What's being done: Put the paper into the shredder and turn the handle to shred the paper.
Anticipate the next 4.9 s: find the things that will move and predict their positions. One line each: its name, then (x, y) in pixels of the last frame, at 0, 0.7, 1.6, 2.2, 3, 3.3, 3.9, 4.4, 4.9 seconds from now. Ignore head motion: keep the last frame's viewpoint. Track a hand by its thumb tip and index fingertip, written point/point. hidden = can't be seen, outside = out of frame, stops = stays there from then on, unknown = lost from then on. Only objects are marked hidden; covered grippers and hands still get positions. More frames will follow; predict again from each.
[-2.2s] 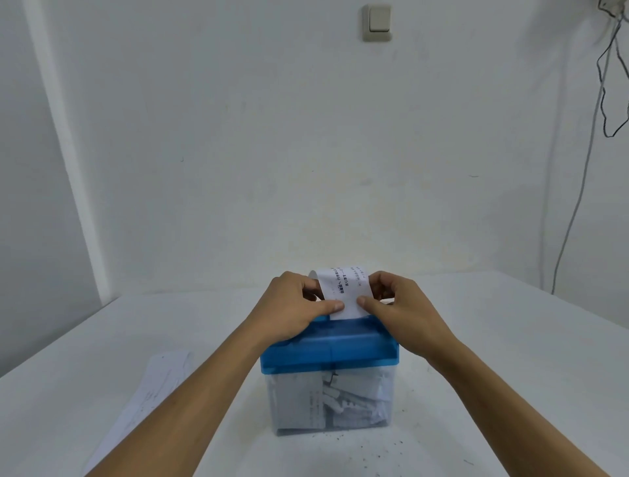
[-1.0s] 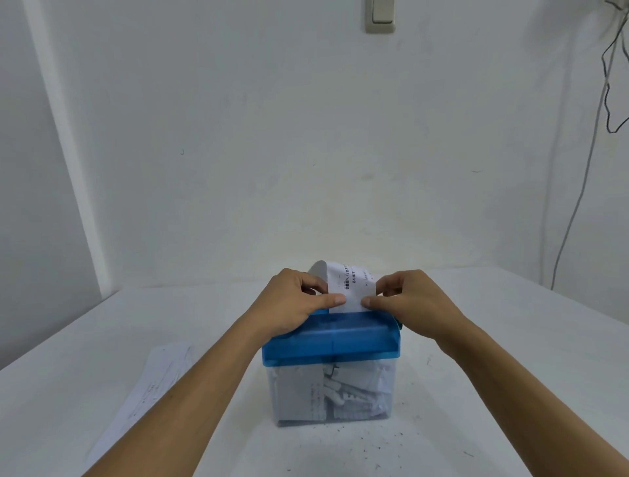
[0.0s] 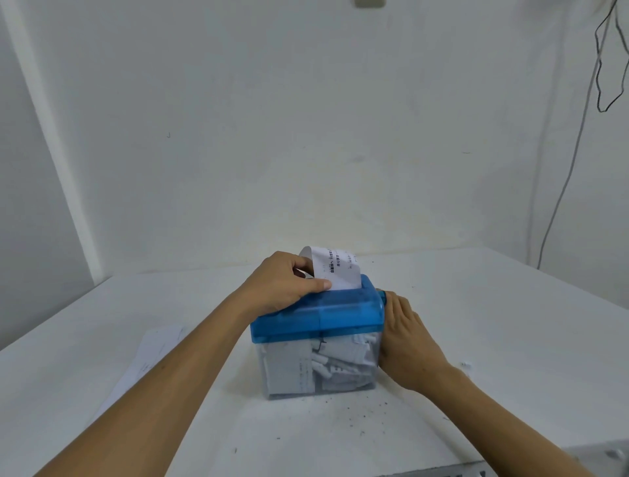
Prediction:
white paper strip with bold print: (334, 268) (334, 275) (337, 273) (337, 253) (341, 262) (338, 265) (338, 269) (340, 275) (341, 277)
blue shredder crank handle with white grip: (383, 300) (383, 331) (379, 282) (395, 344) (380, 283) (390, 314) (401, 330) (389, 277) (390, 297)
left hand: (330, 281)/(327, 274) (365, 310)/(333, 274) (365, 316)/(342, 287) (365, 311)/(343, 281) (362, 312)/(337, 278) (361, 308)/(338, 280) (366, 312)/(334, 282) (366, 314)/(333, 282) (364, 310)/(336, 293)
right hand: (359, 335)/(363, 288) (372, 350)/(379, 334) (356, 229)/(379, 262) (389, 316)/(395, 343) (361, 244)/(375, 267) (367, 312)/(373, 320) (392, 309)/(397, 332) (370, 228)/(389, 249) (368, 259)/(382, 284)

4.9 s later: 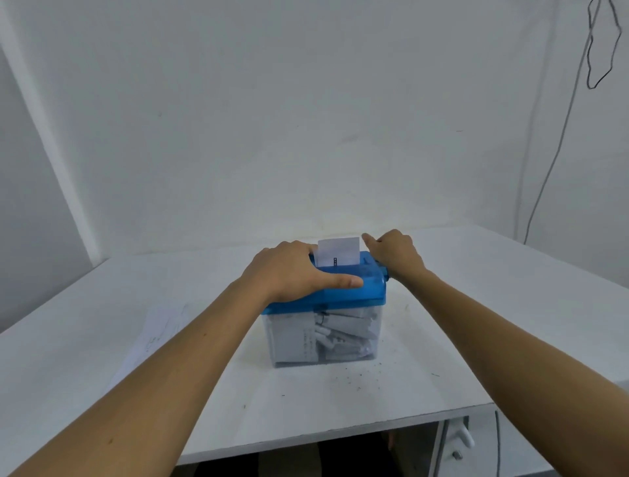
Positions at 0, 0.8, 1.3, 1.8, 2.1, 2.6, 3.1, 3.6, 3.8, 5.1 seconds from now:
white paper strip with handwriting: (155, 337) (155, 337) (155, 337) (155, 337) (155, 337) (155, 337) (155, 337) (155, 337) (155, 337) (84, 345)
blue shredder crank handle with white grip: (384, 269) (392, 262) (386, 277) (399, 284) (392, 257) (390, 274) stops
left hand: (361, 279)/(333, 265) (360, 281)/(338, 256) (358, 278)/(333, 257) (361, 278)/(335, 256) (361, 281)/(333, 252) (362, 277)/(336, 256) (214, 234)/(230, 199) (117, 318)/(118, 296) (110, 364)/(124, 327) (143, 334)/(145, 358)
right hand: (363, 235)/(376, 258) (369, 240)/(397, 264) (373, 278)/(381, 284) (388, 261)/(401, 303) (385, 232)/(392, 259) (372, 272)/(378, 274) (298, 213)/(303, 215) (144, 305)/(167, 298) (124, 356)/(175, 337) (181, 325)/(187, 316)

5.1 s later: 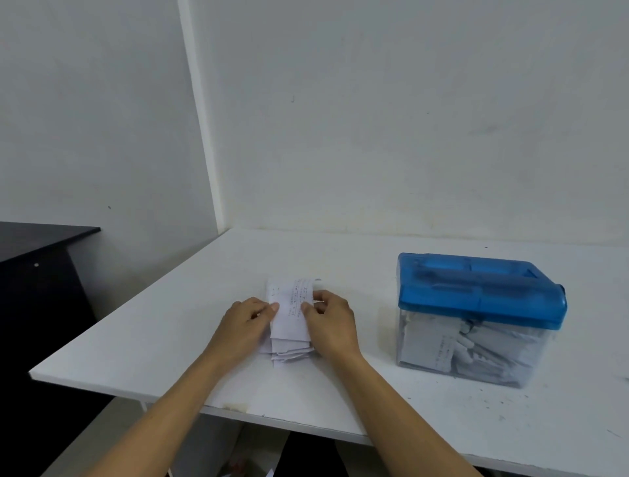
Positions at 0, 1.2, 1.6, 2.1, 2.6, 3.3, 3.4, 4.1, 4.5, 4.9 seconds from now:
white paper strip with handwriting: (290, 307) (433, 174) (459, 222) (461, 244) (458, 246) (457, 251) (458, 252) (472, 253) (451, 254) (437, 253)
blue shredder crank handle with white grip: (562, 292) (562, 292) (562, 292) (562, 292) (562, 292) (562, 292) (563, 297) (569, 322) (577, 267) (555, 294)
left hand: (274, 302)/(275, 324) (409, 153)/(421, 151) (446, 219)/(445, 204) (435, 254)/(437, 237) (434, 249)/(430, 243) (434, 253)/(429, 249) (435, 254)/(430, 248) (492, 275)/(457, 250) (492, 275)/(459, 249) (500, 283)/(463, 247)
right hand: (307, 301)/(309, 293) (446, 197)/(425, 184) (464, 245)/(464, 244) (463, 252)/(463, 244) (460, 259)/(463, 250) (556, 333)/(535, 265) (514, 334)/(527, 265) (566, 352)/(559, 342) (538, 247)/(560, 246) (516, 284)/(528, 300)

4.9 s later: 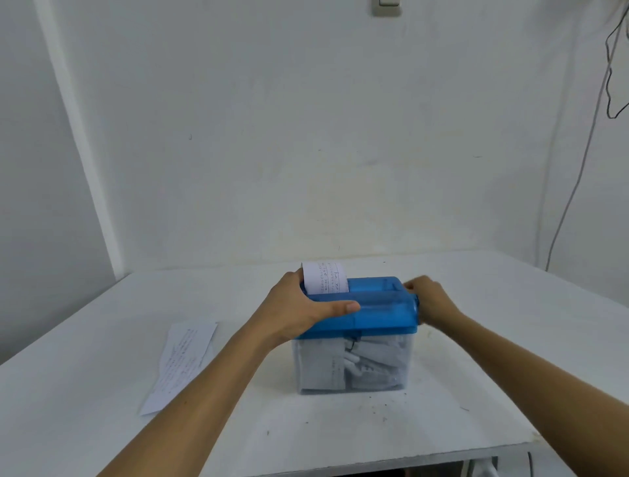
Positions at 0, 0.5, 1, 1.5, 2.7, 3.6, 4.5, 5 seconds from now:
white paper strip with handwriting: (324, 277) (323, 267) (327, 263) (329, 264) (330, 284) hidden hidden hidden
blue shredder crank handle with white grip: (416, 300) (425, 332) (407, 276) (421, 337) (426, 321) (420, 322) (410, 284) (414, 284)
left hand: (361, 301)/(337, 272) (361, 302)/(337, 275) (360, 302)/(332, 269) (358, 300)/(328, 266) (357, 301)/(329, 276) (356, 301)/(331, 277) (361, 304)/(334, 279) (270, 260)/(280, 245)
right hand: (393, 295)/(402, 308) (421, 333)/(424, 327) (395, 255)/(401, 254) (418, 314)/(429, 357) (417, 331)/(441, 361) (408, 312)/(411, 334) (400, 261)/(413, 268) (340, 235)/(341, 223)

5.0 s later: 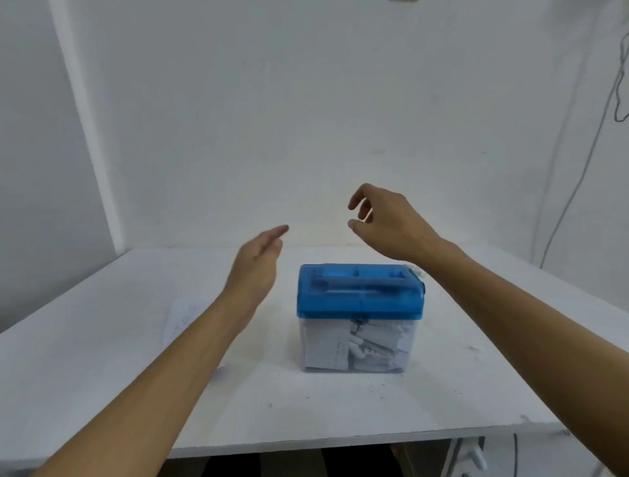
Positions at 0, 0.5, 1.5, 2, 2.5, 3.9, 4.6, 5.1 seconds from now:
white paper strip with dense text: (183, 325) (183, 325) (183, 325) (194, 329) (193, 327) (260, 249) (370, 202) (377, 260)
left hand: (278, 241)/(288, 227) (154, 298)/(156, 276) (169, 341)/(178, 328) (170, 342)/(183, 326) (172, 344)/(179, 325) (238, 222)/(259, 229) (368, 224)/(368, 224) (380, 252)/(369, 253)
right hand: (349, 220)/(349, 208) (180, 321)/(203, 304) (206, 334)/(211, 312) (201, 340)/(205, 306) (203, 338)/(212, 300) (258, 247)/(258, 219) (369, 248)/(368, 245) (378, 260)/(377, 260)

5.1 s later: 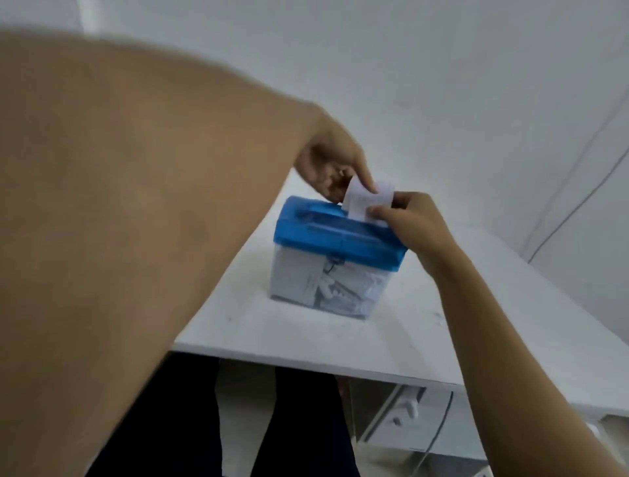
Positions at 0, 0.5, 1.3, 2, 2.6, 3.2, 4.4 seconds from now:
white paper strip with dense text: (368, 201) (368, 202) (372, 204) (370, 205) (368, 209) (370, 213) (382, 185)
blue shredder crank handle with white grip: hidden hidden hidden (404, 250) (390, 281) (416, 234) (417, 247)
left hand: (374, 197)/(363, 200) (373, 206)/(362, 206) (366, 218)/(365, 205) (366, 218)/(365, 204) (395, 231)/(364, 218) (391, 236)/(366, 227) (392, 249)/(375, 219)
right hand: (370, 206)/(368, 206) (369, 206)/(368, 208) (380, 216)/(382, 220) (379, 281)/(380, 238) (374, 290)/(385, 279) (411, 208)/(428, 226) (411, 221)/(436, 256)

